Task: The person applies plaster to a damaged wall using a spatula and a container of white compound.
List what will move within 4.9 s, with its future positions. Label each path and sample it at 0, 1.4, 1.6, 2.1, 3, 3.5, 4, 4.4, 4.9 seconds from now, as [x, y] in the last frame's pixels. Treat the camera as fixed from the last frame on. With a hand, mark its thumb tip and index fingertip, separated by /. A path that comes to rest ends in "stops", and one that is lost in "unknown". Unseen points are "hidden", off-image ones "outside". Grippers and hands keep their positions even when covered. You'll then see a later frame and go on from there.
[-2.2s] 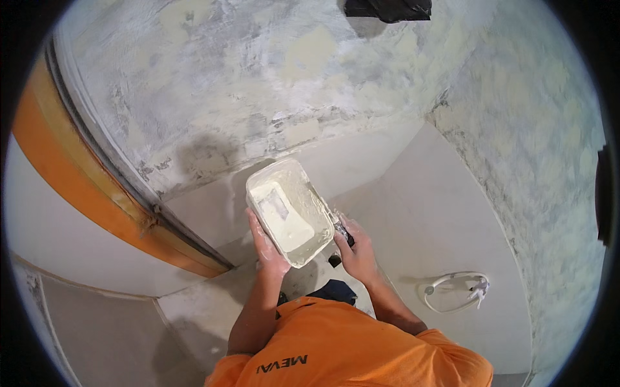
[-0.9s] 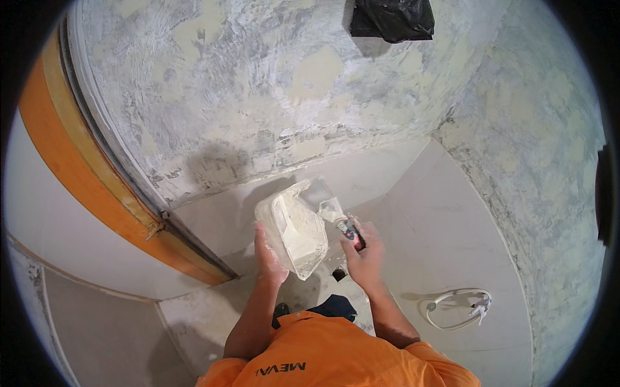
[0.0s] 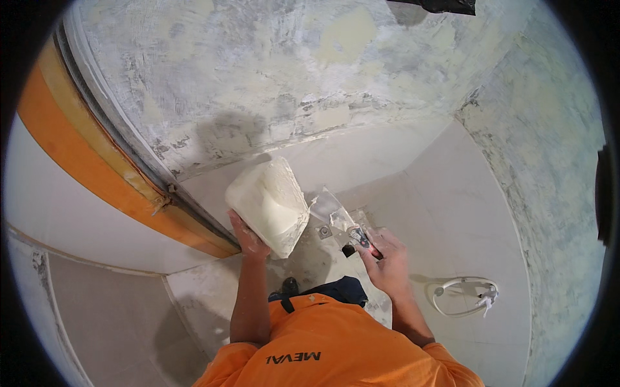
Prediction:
white plastic plaster tub: [268, 206] [282, 200] [283, 195] [285, 186] [295, 194] [307, 183] [304, 193] [299, 192] [290, 187]
metal spatula with red-black handle: [345, 223] [319, 227] [313, 234] [319, 219] [351, 189] [367, 133] [367, 83] [390, 74] [357, 88]
left hand: [227, 218]/[245, 191] [250, 202]/[263, 189] [252, 197]/[265, 184] [246, 189]/[264, 174] [256, 190]/[281, 173] [267, 172]/[299, 156] [265, 181]/[294, 169] [264, 179]/[289, 169] [251, 176]/[276, 165]
right hand: [362, 250]/[366, 234] [339, 251]/[339, 236] [329, 250]/[324, 240] [335, 244]/[332, 229] [367, 212]/[360, 208] [392, 151]/[402, 132] [391, 89]/[399, 74] [407, 78]/[427, 77] [369, 91]/[388, 81]

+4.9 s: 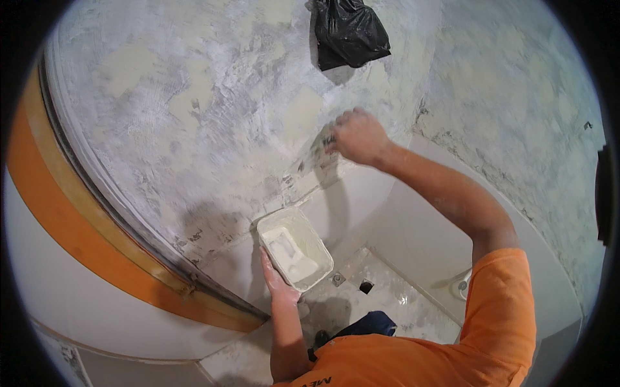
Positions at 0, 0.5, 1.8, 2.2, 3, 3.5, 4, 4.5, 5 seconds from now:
white plastic plaster tub: [294, 249] [268, 266] [259, 268] [270, 268] [294, 253] [315, 257] [318, 260] [346, 249] [376, 238]
metal spatula with red-black handle: [322, 150] [322, 175] [351, 145] [336, 232] [344, 272] [350, 261] [360, 272] [393, 259] [418, 236]
left hand: [260, 249]/[277, 234] [233, 273]/[249, 253] [229, 279]/[240, 260] [236, 278]/[248, 259] [258, 273]/[266, 248] [282, 266]/[291, 246] [285, 275]/[296, 249] [313, 259]/[326, 234] [344, 244]/[357, 223]
right hand: [332, 149]/[344, 134] [340, 176]/[352, 163] [358, 159]/[353, 182] [345, 247]/[348, 257] [371, 283]/[365, 264] [372, 279]/[367, 261] [381, 284]/[376, 266] [413, 263]/[405, 253] [437, 243]/[431, 231]

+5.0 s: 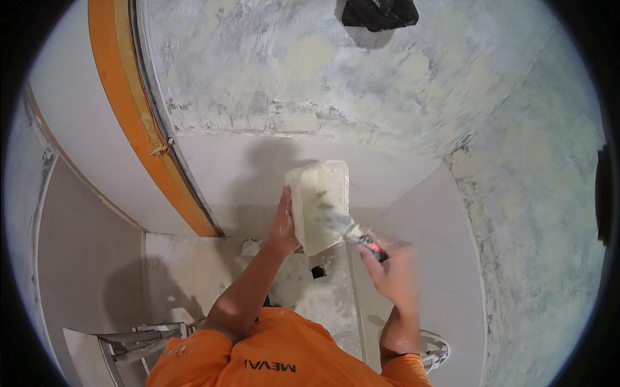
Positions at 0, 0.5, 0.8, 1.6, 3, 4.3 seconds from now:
white plastic plaster tub: [318, 206] [316, 211] [300, 203] [244, 156] [244, 88] [210, 125]
metal spatula with red-black handle: [349, 228] [353, 251] [343, 256] [236, 187] outside outside
left hand: [282, 186]/[313, 182] [286, 191]/[314, 189] [268, 181]/[297, 180] [214, 139]/[243, 137] [205, 82]/[243, 73] [195, 123]/[207, 112]
right hand: [362, 250]/[367, 235] [366, 273]/[368, 257] [360, 278]/[360, 256] [245, 214]/[257, 196] outside outside

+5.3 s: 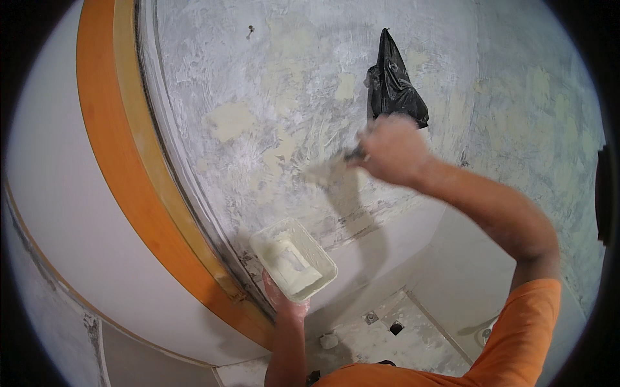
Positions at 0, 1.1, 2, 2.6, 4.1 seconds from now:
white plastic plaster tub: [294, 259] [279, 269] [284, 266] [283, 270] [282, 282]
metal spatula with red-black handle: [337, 164] [329, 82] [332, 66] [385, 53] [365, 242]
left hand: [282, 269]/[279, 252] [265, 276]/[266, 259] [261, 280]/[267, 258] [263, 277]/[269, 262] [255, 294]/[265, 276]
right hand: [357, 154]/[376, 139] [349, 80]/[371, 73] [357, 78]/[382, 81] [402, 59]/[425, 61] [374, 258]/[380, 273]

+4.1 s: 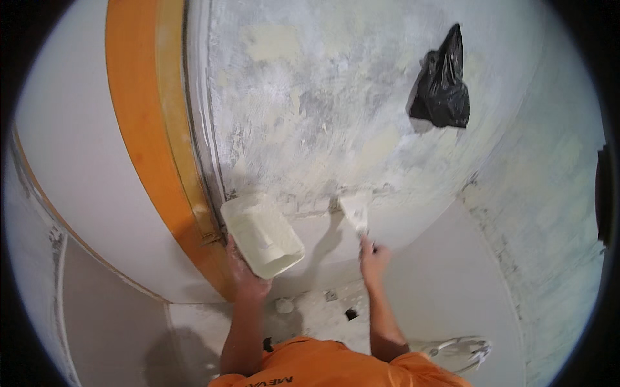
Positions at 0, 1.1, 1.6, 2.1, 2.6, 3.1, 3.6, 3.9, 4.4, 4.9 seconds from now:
white plastic plaster tub: [263, 234] [260, 239] [277, 237] [285, 237] [277, 237] [275, 235] [308, 228] [304, 230] [311, 226] [301, 227]
metal spatula with red-black handle: [358, 219] [314, 200] [359, 125] [367, 198] [350, 184] [382, 158] [394, 169] [380, 179] [399, 155] [403, 151]
left hand: [231, 240]/[246, 223] [235, 240]/[250, 225] [246, 237]/[262, 222] [252, 233]/[273, 222] [249, 238]/[262, 224] [254, 237]/[260, 223] [282, 228]/[287, 215] [286, 234]/[289, 216] [280, 219]/[298, 207] [278, 226]/[289, 213]
right hand: [362, 238]/[363, 255] [322, 220]/[324, 238] [367, 148]/[359, 175] [374, 214]/[371, 232] [354, 201]/[350, 222] [381, 173]/[367, 191] [395, 189]/[383, 211] [381, 196]/[370, 218] [399, 175]/[385, 198] [406, 172]/[390, 192]

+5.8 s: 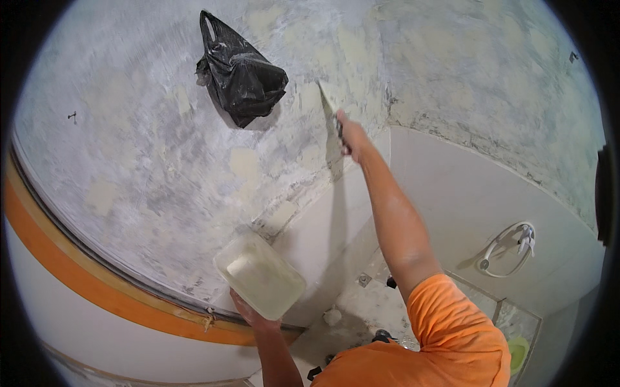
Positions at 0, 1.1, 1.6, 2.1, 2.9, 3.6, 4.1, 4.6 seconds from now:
white plastic plaster tub: [260, 275] [286, 265] [348, 242] [397, 214] [437, 220] [451, 210] [449, 202] [441, 229]
metal spatula with red-black handle: [331, 108] [327, 223] [383, 250] [433, 263] [464, 246] [488, 271] [479, 272] [483, 260]
left hand: [240, 286]/[241, 268] [258, 275]/[268, 257] [319, 248]/[330, 231] [366, 220]/[378, 206] [412, 222]/[425, 208] [427, 211]/[441, 198] [424, 201]/[439, 189] [415, 216]/[430, 211]
right hand: [340, 113]/[341, 137] [339, 239]/[345, 254] [395, 265]/[396, 281] [444, 278]/[444, 296] [460, 271]/[466, 257] [493, 288]/[477, 294] [484, 287]/[475, 292] [493, 279]/[493, 283]

